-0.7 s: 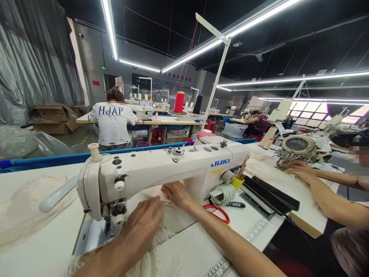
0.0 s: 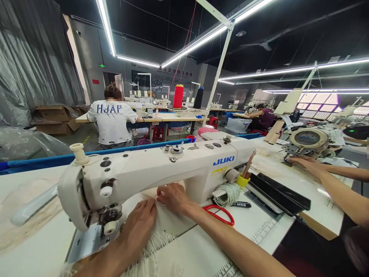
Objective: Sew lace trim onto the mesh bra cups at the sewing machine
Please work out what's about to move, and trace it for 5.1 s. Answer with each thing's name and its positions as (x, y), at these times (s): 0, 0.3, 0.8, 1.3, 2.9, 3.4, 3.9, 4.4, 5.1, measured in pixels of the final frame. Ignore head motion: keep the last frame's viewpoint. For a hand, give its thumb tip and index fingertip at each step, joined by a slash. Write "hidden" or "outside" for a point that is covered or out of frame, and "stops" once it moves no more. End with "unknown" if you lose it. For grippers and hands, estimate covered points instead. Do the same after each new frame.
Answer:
white lace cup piece: (68, 271) (68, 271) (68, 271) (68, 271) (68, 271) outside outside outside outside
sheer mesh cup piece: (156, 194) (157, 195) (164, 195) (192, 241) hidden (147, 273) (150, 246) (167, 223) (167, 223)
left hand: (149, 217)/(158, 209) (150, 219)/(157, 211) (155, 209)/(162, 202) (191, 237)/(198, 227) unknown
right hand: (160, 197)/(159, 195) (163, 192)/(162, 195) (167, 186)/(165, 189) (195, 230)/(200, 234) unknown

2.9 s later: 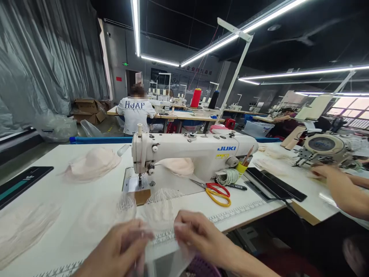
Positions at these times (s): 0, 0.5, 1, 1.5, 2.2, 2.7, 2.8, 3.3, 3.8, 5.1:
white lace cup piece: (117, 212) (118, 218) (118, 224) (134, 224) (134, 228) (133, 227) (132, 228) (140, 224) (137, 227) (139, 213)
sheer mesh cup piece: (110, 215) (116, 212) (121, 210) (118, 209) (122, 205) (119, 197) (121, 200) (130, 194) (131, 201) (136, 187)
sheer mesh cup piece: (164, 252) (166, 209) (168, 197) (179, 187) stops
left hand: (155, 230)/(151, 249) (159, 196)/(157, 196) (102, 217)/(112, 213) (117, 200)/(125, 203) (125, 193)/(123, 197) (122, 188)/(118, 199) (124, 191)/(119, 201) (132, 183)/(129, 194) (129, 192)/(128, 198) (136, 179)/(137, 188)
right hand: (174, 224)/(177, 239) (178, 189)/(179, 194) (168, 214)/(163, 204) (141, 206)/(135, 210) (142, 194)/(141, 196) (136, 189)/(138, 195) (135, 192)/(136, 196) (148, 190)/(146, 193) (145, 196)/(138, 198) (146, 193)/(147, 190)

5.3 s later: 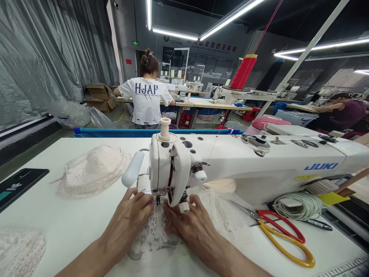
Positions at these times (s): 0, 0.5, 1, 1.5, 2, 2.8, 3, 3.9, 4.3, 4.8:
white lace cup piece: (155, 229) (157, 227) (157, 228) (159, 225) (158, 229) (158, 230) (157, 219) (150, 195) stops
sheer mesh cup piece: (155, 237) (157, 240) (156, 240) (159, 236) (160, 238) (160, 238) (158, 224) (149, 195) stops
left hand: (152, 204)/(152, 218) outside/(156, 265) (148, 231)/(154, 235) (151, 233)/(153, 243) (154, 246)/(157, 260) (158, 259)/(163, 263) (158, 253)/(167, 252) (151, 217)/(164, 213) (149, 220)/(160, 215) (152, 214)/(159, 210)
right hand: (167, 224)/(171, 220) outside/(165, 254) (164, 242)/(165, 242) (168, 238)/(165, 242) (171, 252)/(171, 263) (169, 273)/(172, 272) outside/(169, 251) (163, 234)/(162, 207) (164, 236)/(167, 216) (165, 230)/(169, 209)

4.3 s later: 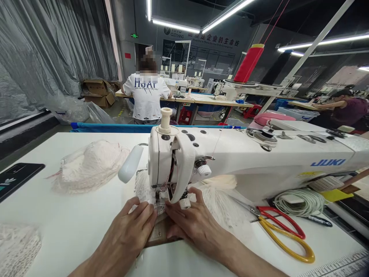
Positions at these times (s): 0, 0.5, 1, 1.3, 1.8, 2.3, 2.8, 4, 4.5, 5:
white lace cup piece: (150, 191) (151, 189) (147, 194) outside outside hidden hidden hidden hidden hidden
sheer mesh cup piece: (149, 192) (150, 191) (147, 196) outside outside hidden hidden hidden hidden hidden
left hand: (148, 216)/(160, 211) (151, 210)/(159, 206) (141, 212)/(147, 202) (109, 268)/(128, 249) outside unknown
right hand: (163, 232)/(166, 212) (164, 226)/(168, 204) (165, 225)/(172, 210) (145, 269)/(155, 236) outside/(127, 272) unknown

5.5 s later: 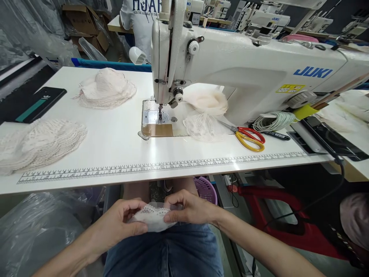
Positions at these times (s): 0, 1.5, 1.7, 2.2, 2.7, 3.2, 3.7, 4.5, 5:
white lace cup piece: (154, 217) (151, 212) (156, 215) (152, 217) (159, 219) (161, 220) (166, 228) (147, 210) (150, 134)
sheer mesh cup piece: (154, 220) (150, 217) (156, 219) (152, 221) (159, 223) (160, 224) (164, 233) (145, 215) (149, 140)
left hand: (154, 226)/(154, 221) (148, 201)/(151, 213) (148, 202)/(153, 208) (149, 200)/(148, 214) (160, 211)/(158, 210) (154, 201)/(147, 206) (158, 208)/(143, 207) (162, 190)/(151, 189) (159, 109)/(159, 115)
right hand: (163, 223)/(167, 221) (152, 221)/(162, 215) (157, 217)/(162, 218) (164, 234)/(166, 218) (165, 220)/(167, 222) (173, 223)/(171, 220) (205, 250)/(191, 244) (171, 205)/(164, 207) (165, 131)/(168, 136)

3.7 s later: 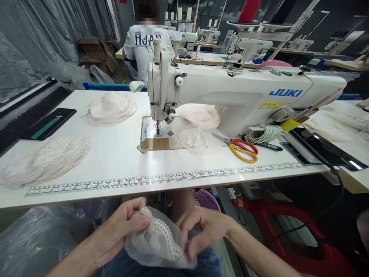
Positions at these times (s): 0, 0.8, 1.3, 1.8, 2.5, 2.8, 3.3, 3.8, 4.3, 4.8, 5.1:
white lace cup piece: (159, 240) (141, 221) (147, 148) (152, 148) (151, 138) (151, 141) (152, 129) (152, 128) (147, 123) (142, 148) (146, 163)
sheer mesh cup piece: (156, 245) (138, 226) (146, 153) (151, 152) (150, 140) (150, 142) (150, 130) (150, 128) (145, 124) (140, 149) (144, 166)
left hand: (151, 219)/(138, 219) (155, 201)/(145, 200) (155, 126)/(156, 130) (151, 139)/(159, 142) (161, 125)/(157, 125) unknown
right hand: (193, 261)/(184, 258) (164, 216)/(156, 218) (161, 145)/(164, 150) (162, 143)/(162, 148) (167, 138)/(162, 129) (166, 137)/(162, 130) (160, 137)/(161, 137) (160, 136)/(161, 137) (160, 136)/(162, 136) (156, 148)/(159, 139) (162, 150)/(156, 145)

